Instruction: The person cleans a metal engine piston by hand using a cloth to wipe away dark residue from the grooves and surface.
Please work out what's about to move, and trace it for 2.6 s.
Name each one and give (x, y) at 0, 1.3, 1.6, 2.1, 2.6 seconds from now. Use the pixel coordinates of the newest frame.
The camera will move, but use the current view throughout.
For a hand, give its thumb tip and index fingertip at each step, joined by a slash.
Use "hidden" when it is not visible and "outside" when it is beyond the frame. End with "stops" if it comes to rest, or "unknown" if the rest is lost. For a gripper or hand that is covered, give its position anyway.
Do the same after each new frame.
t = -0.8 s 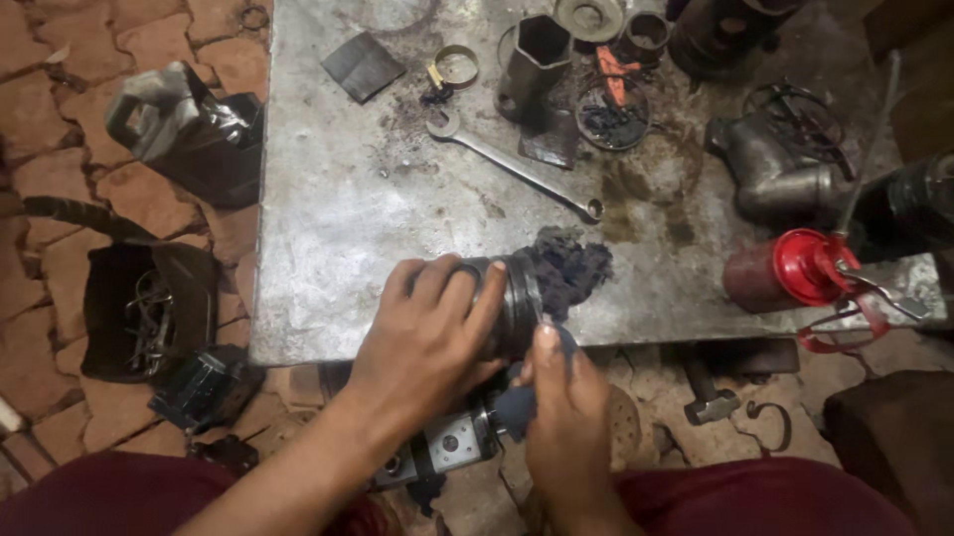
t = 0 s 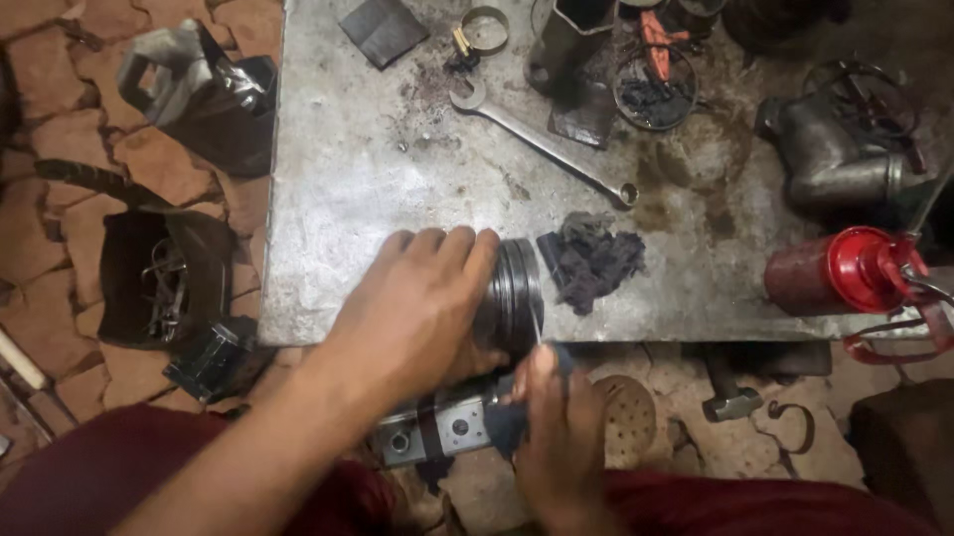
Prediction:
grooved metal engine piston: (498, 296) (493, 281) (494, 275) (484, 279) (464, 300)
blue-grey cloth wrapped around a thin metal scraper: (529, 390) (526, 389) (526, 384) (516, 378) (504, 398)
left hand: (484, 367)/(479, 243) (491, 344)/(467, 241) (490, 337)/(471, 230) (486, 344)/(467, 236) (461, 369)/(443, 247)
right hand: (549, 358)/(520, 391) (551, 352)/(522, 385) (548, 338)/(521, 378) (538, 342)/(512, 374) (522, 357)/(502, 395)

